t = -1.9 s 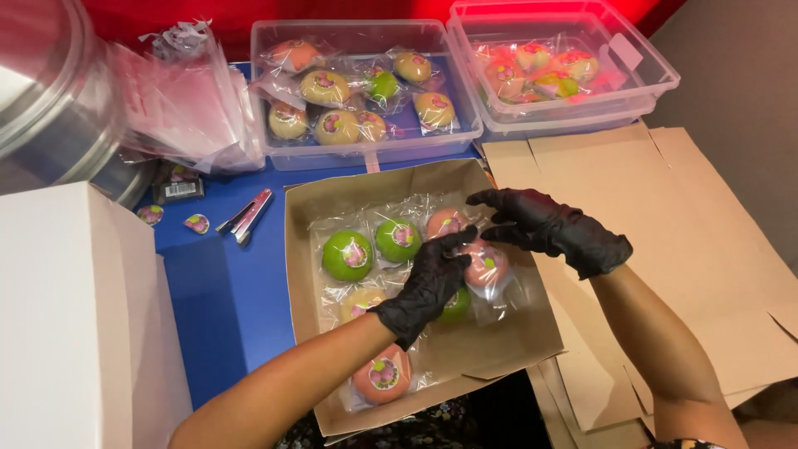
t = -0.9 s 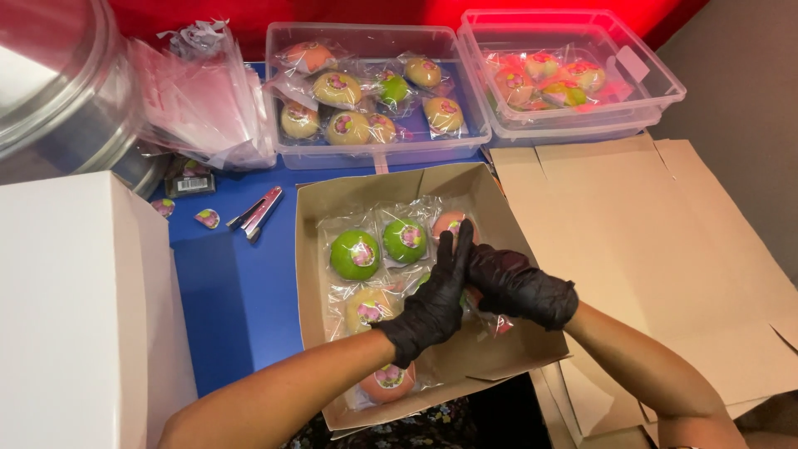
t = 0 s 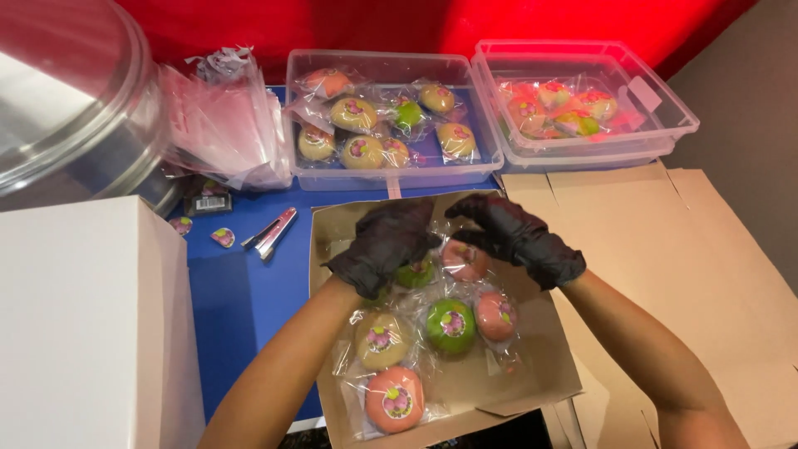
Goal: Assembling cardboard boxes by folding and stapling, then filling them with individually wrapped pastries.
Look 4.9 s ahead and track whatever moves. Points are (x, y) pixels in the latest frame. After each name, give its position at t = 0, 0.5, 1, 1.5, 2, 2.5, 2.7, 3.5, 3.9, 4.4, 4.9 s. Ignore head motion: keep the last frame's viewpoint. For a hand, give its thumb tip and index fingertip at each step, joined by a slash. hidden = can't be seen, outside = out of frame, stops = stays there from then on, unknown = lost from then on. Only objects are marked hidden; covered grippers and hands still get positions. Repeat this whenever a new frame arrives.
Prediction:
open cardboard pastry box: (439, 322) (439, 322) (439, 322) (439, 322) (439, 322) (439, 322) (439, 322) (439, 322) (439, 322) (439, 322) (423, 332)
wrapped beige pastry: (354, 115) (349, 113) (383, 98) (447, 284) (465, 382) (465, 382) (465, 382) (465, 382) (465, 382) (465, 382) (455, 392)
wrapped beige pastry: (363, 153) (363, 153) (363, 153) (363, 153) (363, 153) (363, 153) (363, 153) (428, 169) (422, 297) (425, 300) (413, 307)
left hand: (438, 243)/(431, 212) (405, 209)/(396, 211) (390, 168)/(383, 164) (432, 304)/(426, 268) (427, 379)/(425, 358) (418, 244)/(417, 224) (411, 243)/(408, 218) (359, 235)/(357, 206) (386, 283)/(382, 254) (332, 280)/(293, 237) (322, 301)/(297, 253)
right hand: (450, 234)/(443, 211) (348, 101)/(379, 96) (384, 103)/(436, 63) (471, 294)/(478, 214) (490, 367)/(472, 339) (457, 260)/(454, 248) (395, 165)/(404, 149) (415, 177)/(437, 137) (412, 292)/(414, 240) (517, 217)/(532, 192) (490, 247)/(485, 221)

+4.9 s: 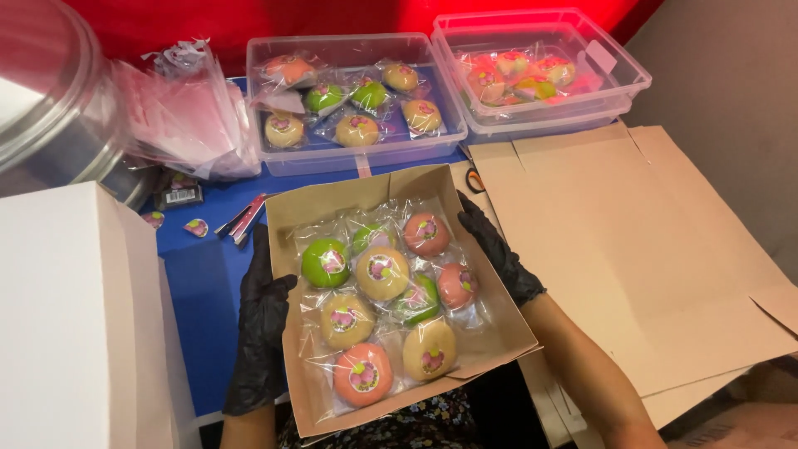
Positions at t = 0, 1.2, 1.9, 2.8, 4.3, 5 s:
open cardboard pastry box: (394, 297) (393, 295) (404, 274) (287, 94) (234, 106) (234, 106)
wrapped pink pastry: (456, 286) (451, 286) (464, 267) (359, 112) (316, 109) (316, 109)
wrapped beige pastry: (429, 350) (424, 351) (433, 336) (316, 146) (275, 131) (275, 131)
wrapped beige pastry: (382, 273) (377, 274) (384, 251) (283, 83) (238, 87) (238, 87)
large flat cardboard box blank: (636, 256) (636, 256) (636, 256) (636, 256) (634, 255) (472, 305)
left hand: (294, 277)/(266, 233) (290, 326)/(268, 282) (281, 303)/(268, 261) (175, 89)/(161, 96) (374, 238)/(378, 224) (330, 200)/(323, 195)
right hand: (452, 211)/(448, 188) (493, 279)/(475, 255) (502, 250)/(491, 236) (370, 82)/(394, 82) (497, 194)/(508, 192) (369, 243)/(363, 225)

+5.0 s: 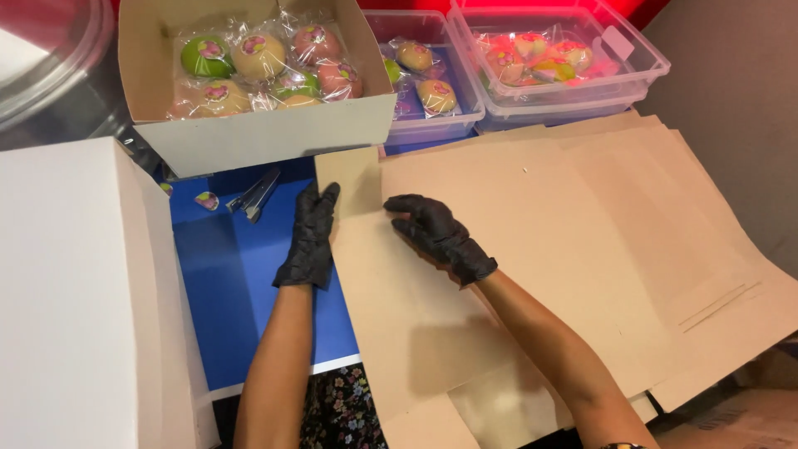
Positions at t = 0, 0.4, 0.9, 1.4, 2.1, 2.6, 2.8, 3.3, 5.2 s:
large flat cardboard box blank: (505, 287) (509, 292) (507, 286) (506, 288) (615, 257) (619, 257) (629, 253) (655, 250) (631, 248)
cardboard lid blank: hidden hidden hidden hidden hidden hidden hidden (544, 278) (405, 295)
left hand: (350, 179)/(342, 175) (346, 183)/(332, 174) (339, 194)/(331, 181) (309, 211)/(319, 196) (409, 251)/(427, 217) (412, 243)/(434, 227) (418, 248)/(438, 228) (491, 226)/(483, 205) (309, 199)/(293, 185)
right hand: (390, 225)/(383, 207) (468, 193)/(468, 173) (534, 192)/(545, 181) (537, 189)/(563, 175) (739, 128)/(761, 108) (451, 291)/(445, 219) (493, 278)/(457, 218) (573, 211)/(565, 189) (488, 237)/(472, 211)

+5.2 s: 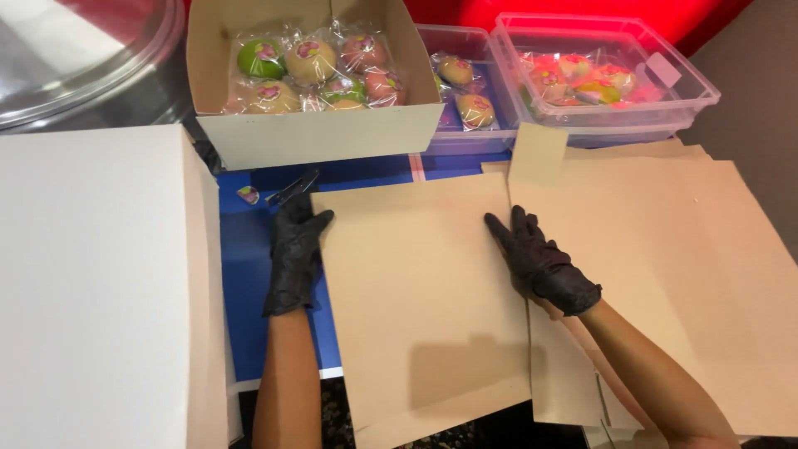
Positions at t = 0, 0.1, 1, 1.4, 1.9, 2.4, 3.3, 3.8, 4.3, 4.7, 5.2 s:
cardboard lid blank: (426, 306) (439, 309) (442, 308) (443, 304) (442, 304) (445, 305) (421, 297) (420, 295) (422, 294) (422, 297) (413, 293)
left hand: (339, 202)/(325, 188) (336, 211)/(327, 197) (346, 197)/(347, 187) (343, 202)/(335, 198) (339, 202)/(332, 202) (351, 206)/(336, 201) (301, 197)/(304, 190) (310, 195)/(302, 184) (318, 202)/(305, 188) (310, 210)/(300, 199) (293, 202)/(292, 186)
right hand: (514, 254)/(499, 227) (561, 251)/(529, 237) (370, 189)/(375, 171) (355, 190)/(360, 172) (366, 198)/(361, 190) (348, 205)/(339, 182) (412, 189)/(406, 173) (420, 189)/(417, 175) (322, 211)/(312, 190) (312, 210)/(304, 202) (426, 187)/(428, 162)

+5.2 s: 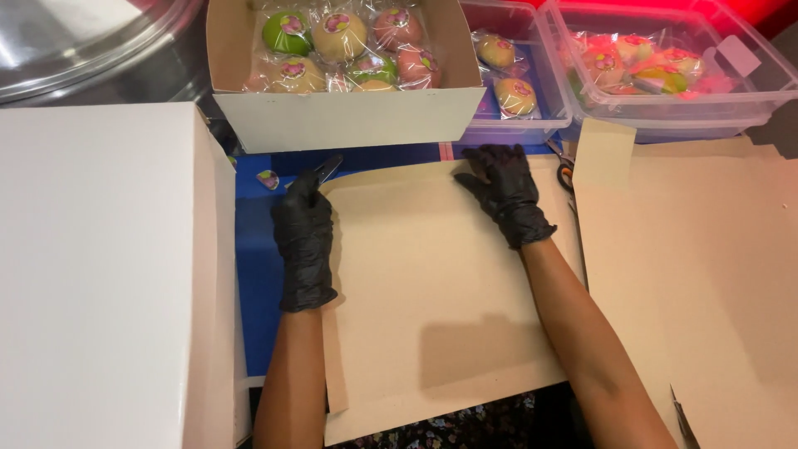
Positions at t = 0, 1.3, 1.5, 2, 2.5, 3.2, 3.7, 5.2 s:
cardboard lid blank: (439, 293) (446, 284) (448, 288) (450, 292) (449, 298) (469, 302) (467, 300) (488, 323)
small metal stapler: (320, 172) (320, 172) (320, 172) (320, 172) (320, 172) (301, 180) (320, 185) (468, 185)
left hand: (317, 188)/(317, 171) (335, 182)/(327, 165) (337, 178)/(329, 165) (341, 177)/(329, 166) (350, 181)/(337, 174) (344, 196)/(340, 193) (340, 198)/(333, 187) (416, 189)/(414, 178)
right hand: (459, 178)/(463, 152) (508, 170)/(516, 157) (494, 172)/(489, 159) (469, 185)/(469, 177) (381, 185)/(387, 181) (294, 160)/(304, 152) (331, 196)/(323, 161) (456, 200)/(465, 191)

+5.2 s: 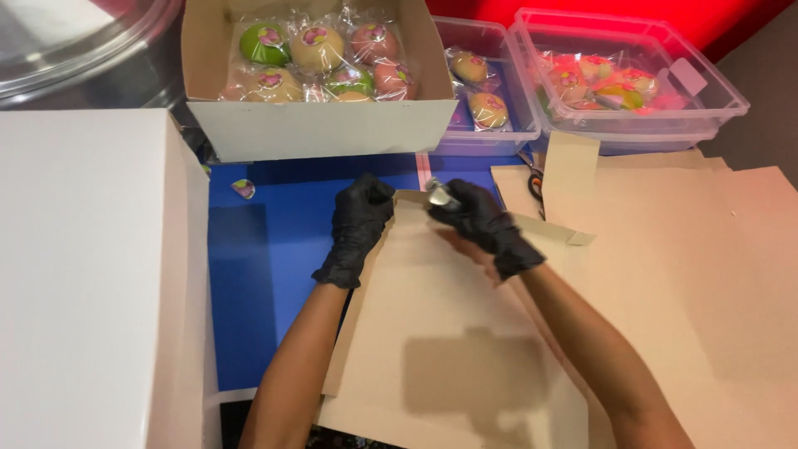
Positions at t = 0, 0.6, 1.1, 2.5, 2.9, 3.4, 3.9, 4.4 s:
cardboard lid blank: (461, 331) (455, 334) (453, 330) (405, 336) (384, 349) stops
small metal stapler: (440, 195) (411, 194) (425, 222) (491, 213) (501, 195) (478, 203) (473, 205) (470, 208)
left hand: (390, 199)/(388, 189) (387, 206)/(385, 197) (375, 205)/(380, 188) (400, 173)/(401, 181) (438, 220)/(446, 201) (439, 222)/(447, 179) stops
right hand: (429, 210)/(437, 201) (392, 211)/(397, 201) (421, 227)/(421, 204) (481, 217)/(486, 214) (484, 203)/(484, 187) (460, 211)/(459, 196) (457, 215)/(457, 206) (457, 218)/(460, 209)

